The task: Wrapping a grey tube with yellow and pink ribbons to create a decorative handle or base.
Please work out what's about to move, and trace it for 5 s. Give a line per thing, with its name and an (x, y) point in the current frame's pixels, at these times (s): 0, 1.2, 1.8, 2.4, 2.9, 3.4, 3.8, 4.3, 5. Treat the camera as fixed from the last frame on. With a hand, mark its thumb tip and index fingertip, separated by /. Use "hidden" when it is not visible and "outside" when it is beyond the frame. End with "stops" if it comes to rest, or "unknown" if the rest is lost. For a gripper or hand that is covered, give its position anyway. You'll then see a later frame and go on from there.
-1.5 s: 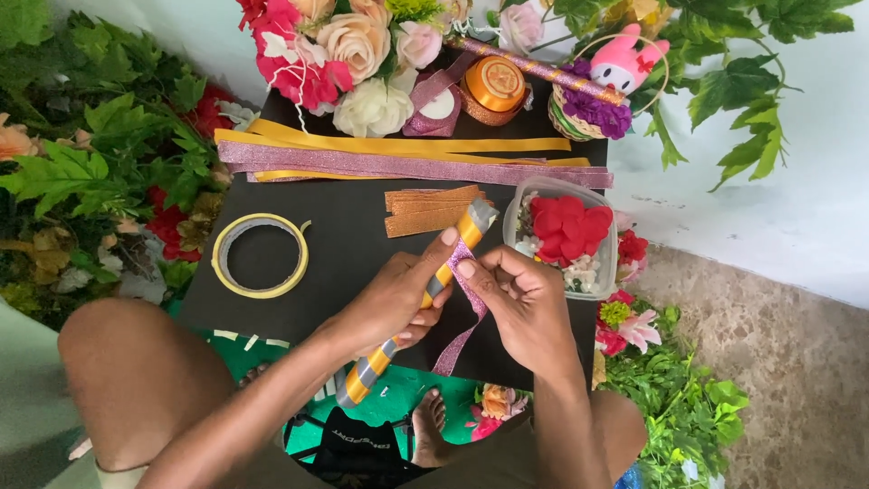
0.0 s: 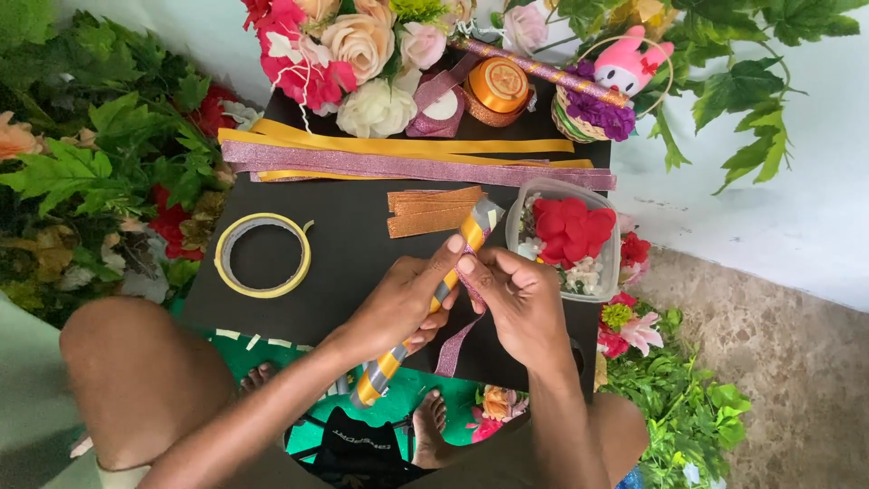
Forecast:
left hand: (457, 238)/(450, 309) (450, 227)/(443, 306) (458, 232)/(450, 309) (447, 221)/(441, 299) (448, 225)/(441, 306) (456, 219)/(458, 308) (455, 232)/(445, 305) (448, 223)/(443, 301) (453, 223)/(451, 312)
right hand: (465, 264)/(458, 283) (461, 264)/(457, 264) (464, 263)/(461, 292) (462, 264)/(460, 289) (460, 272)/(460, 289) (461, 267)/(452, 283) (460, 265)/(457, 287) (456, 265)/(457, 291) (457, 266)/(449, 282)

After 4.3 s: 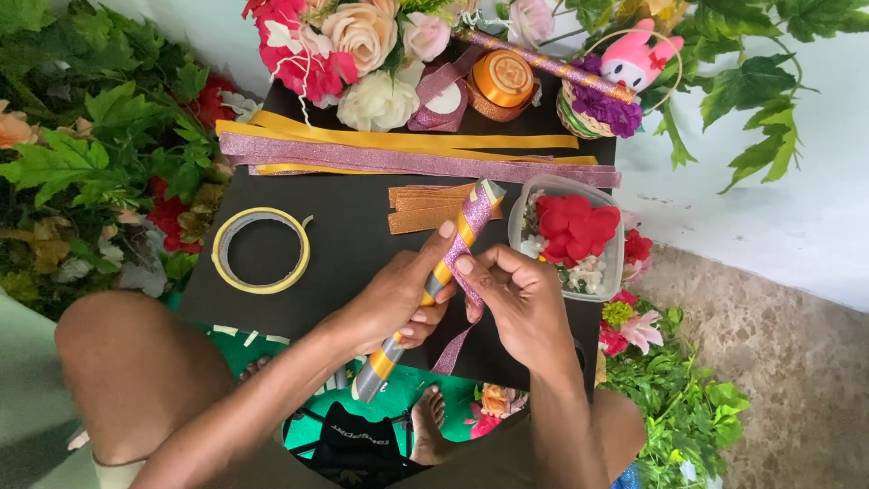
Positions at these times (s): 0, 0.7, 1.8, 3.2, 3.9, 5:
right hand: (458, 264)/(458, 290) (459, 265)/(451, 281) (460, 265)/(460, 283) (461, 262)/(460, 280) (453, 260)/(448, 267) (459, 260)/(457, 280)

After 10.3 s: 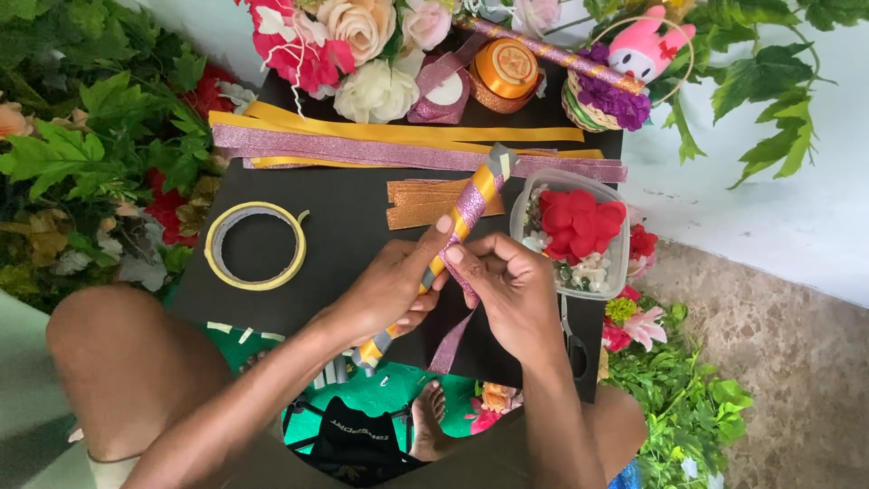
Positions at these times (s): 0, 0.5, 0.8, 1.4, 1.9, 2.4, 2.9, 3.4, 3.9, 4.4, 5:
grey tube wrapped in yellow ribbon: (434, 258) (431, 256) (432, 259) (441, 259) (440, 253) (435, 252) (439, 254) (444, 254) (449, 245) (440, 238) (443, 247)
left hand: (452, 217)/(440, 289) (441, 207)/(437, 285) (445, 206)/(438, 285) (450, 206)/(450, 294) (451, 219)/(441, 292) (444, 208)/(439, 285) (444, 208)/(440, 287) (450, 210)/(449, 298) (451, 219)/(446, 290) (440, 203)/(441, 281) (443, 205)/(441, 285)

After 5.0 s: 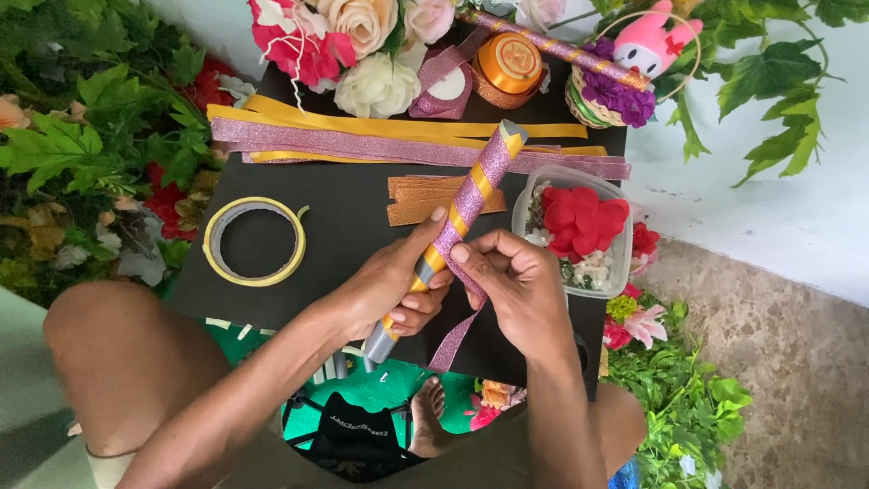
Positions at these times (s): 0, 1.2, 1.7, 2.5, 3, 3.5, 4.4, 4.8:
left hand: (445, 202)/(442, 283) (452, 212)/(441, 284) (444, 202)/(441, 282) (438, 205)/(444, 293) (455, 221)/(448, 289) (450, 212)/(443, 283) stops

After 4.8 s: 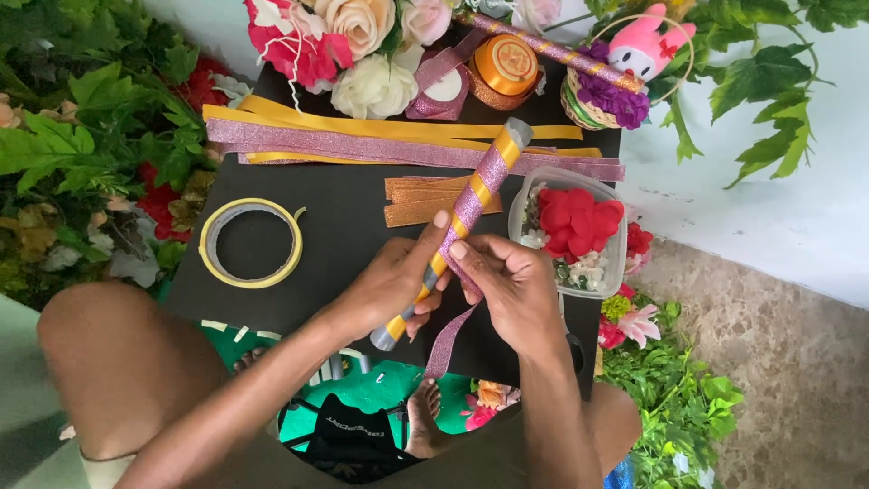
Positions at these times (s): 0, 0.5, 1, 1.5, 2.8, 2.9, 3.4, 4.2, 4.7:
left hand: (449, 212)/(446, 291) (450, 213)/(447, 292) (442, 207)/(438, 283) (437, 199)/(436, 279) (454, 216)/(443, 287) (451, 214)/(442, 287) (445, 205)/(439, 281) stops
right hand: (448, 248)/(439, 255) (460, 244)/(452, 242) (454, 246)/(453, 246) (457, 246)/(457, 259) (454, 248)/(448, 249) (451, 246)/(445, 251) (439, 245)/(438, 262) (444, 245)/(445, 266) (450, 251)/(454, 269)

